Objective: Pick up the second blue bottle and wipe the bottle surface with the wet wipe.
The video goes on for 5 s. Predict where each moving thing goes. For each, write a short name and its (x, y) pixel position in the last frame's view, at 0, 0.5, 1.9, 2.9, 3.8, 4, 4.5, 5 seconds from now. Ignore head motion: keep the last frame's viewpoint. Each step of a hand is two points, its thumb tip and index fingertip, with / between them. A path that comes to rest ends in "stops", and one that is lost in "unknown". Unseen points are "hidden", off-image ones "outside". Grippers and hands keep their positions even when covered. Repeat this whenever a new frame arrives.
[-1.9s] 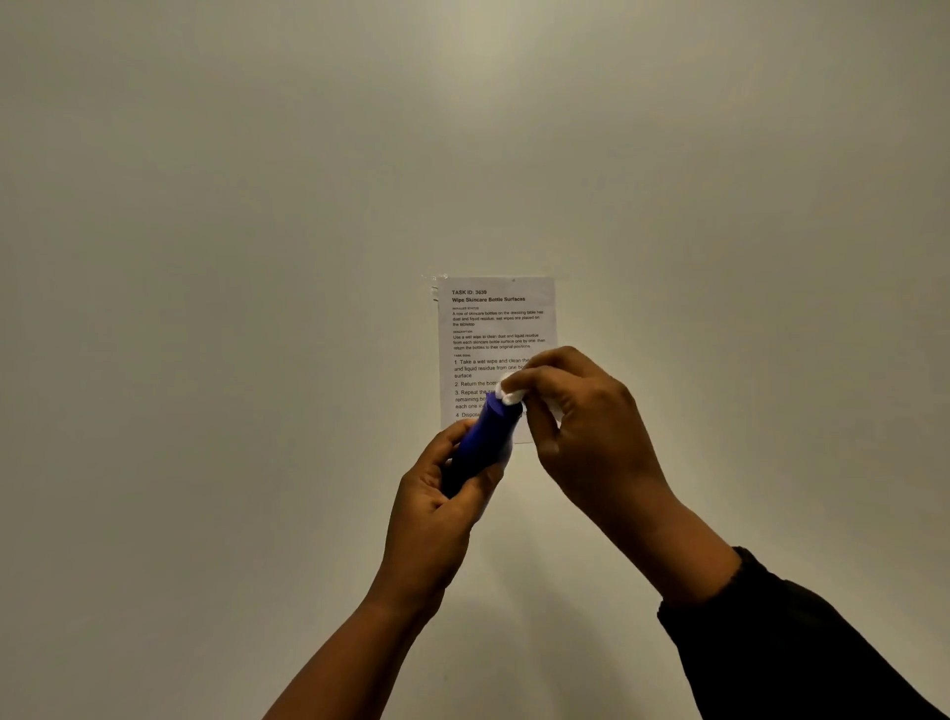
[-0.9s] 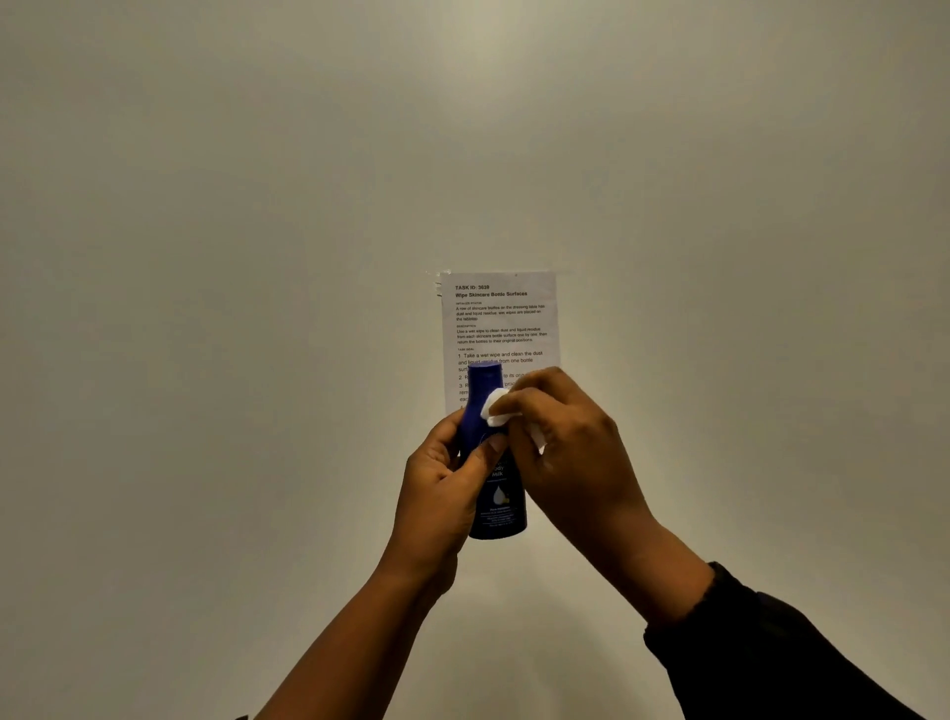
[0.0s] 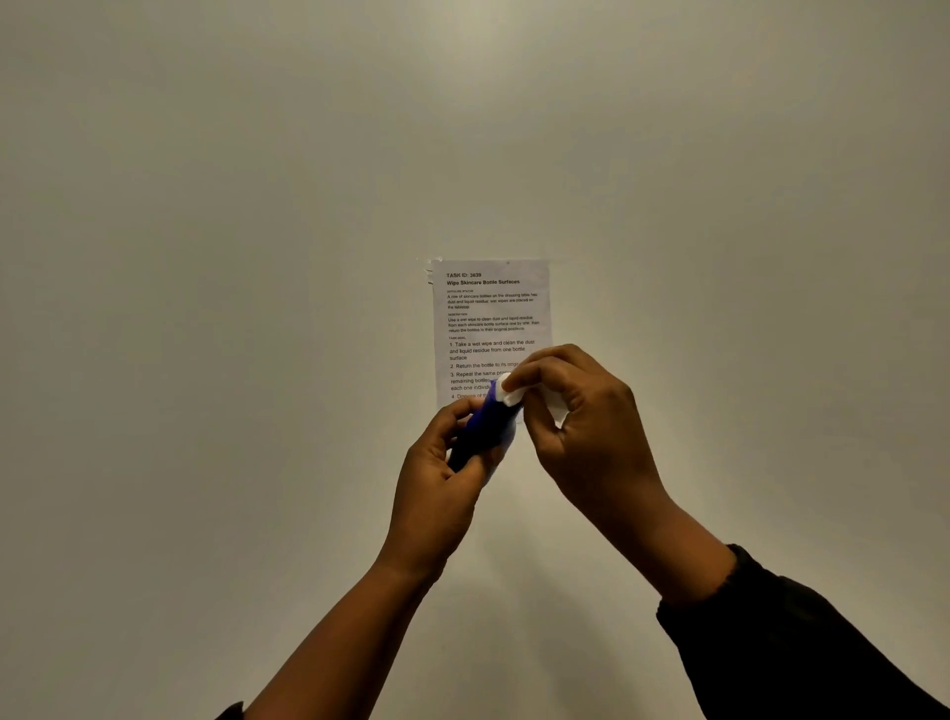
blue Nivea lotion bottle: (482, 429) (502, 455) (498, 431) (471, 433) (509, 443) (528, 447) (584, 502) (627, 673)
white wet wipe: (509, 390) (541, 392) (515, 401) (563, 381) (538, 416) (558, 426) (621, 500) (663, 669)
left hand: (496, 439)/(488, 400) (501, 436)/(488, 406) (491, 466)/(489, 420) (474, 456)/(459, 413) (512, 459)/(490, 429) (533, 464)/(508, 432) (592, 516)/(568, 487) (631, 686)/(614, 658)
right hand: (521, 392)/(514, 385) (531, 391)/(528, 380) (523, 416)/(522, 394) (557, 359)/(555, 354) (523, 419)/(525, 401) (544, 425)/(545, 411) (625, 479)/(609, 472) (639, 677)/(637, 643)

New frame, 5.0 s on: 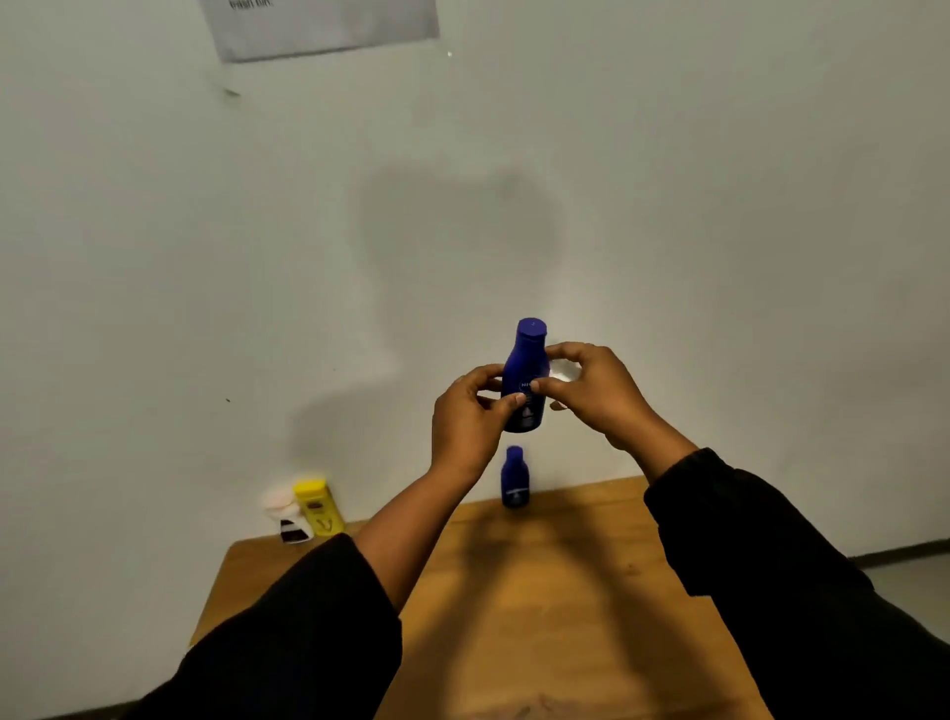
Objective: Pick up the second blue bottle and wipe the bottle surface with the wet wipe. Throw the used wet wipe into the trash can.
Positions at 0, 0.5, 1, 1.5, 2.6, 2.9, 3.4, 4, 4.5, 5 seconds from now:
blue Nivea lotion bottle: (524, 377) (551, 465) (545, 471) stops
white wet wipe: (564, 371) (573, 459) (565, 466) (563, 467) (539, 386) (398, 313) (143, 230) outside outside outside
left hand: (521, 391)/(508, 365) (538, 486)/(529, 460) (518, 505)/(497, 476) (525, 493)/(501, 461) (488, 397)/(481, 383) (393, 310)/(395, 296) (129, 217)/(130, 204) outside outside outside
right hand: (533, 381)/(540, 347) (555, 472)/(560, 450) (549, 474)/(554, 457) (549, 469)/(554, 456) (537, 387)/(531, 370) (409, 304)/(394, 294) (162, 228)/(139, 203) outside outside outside

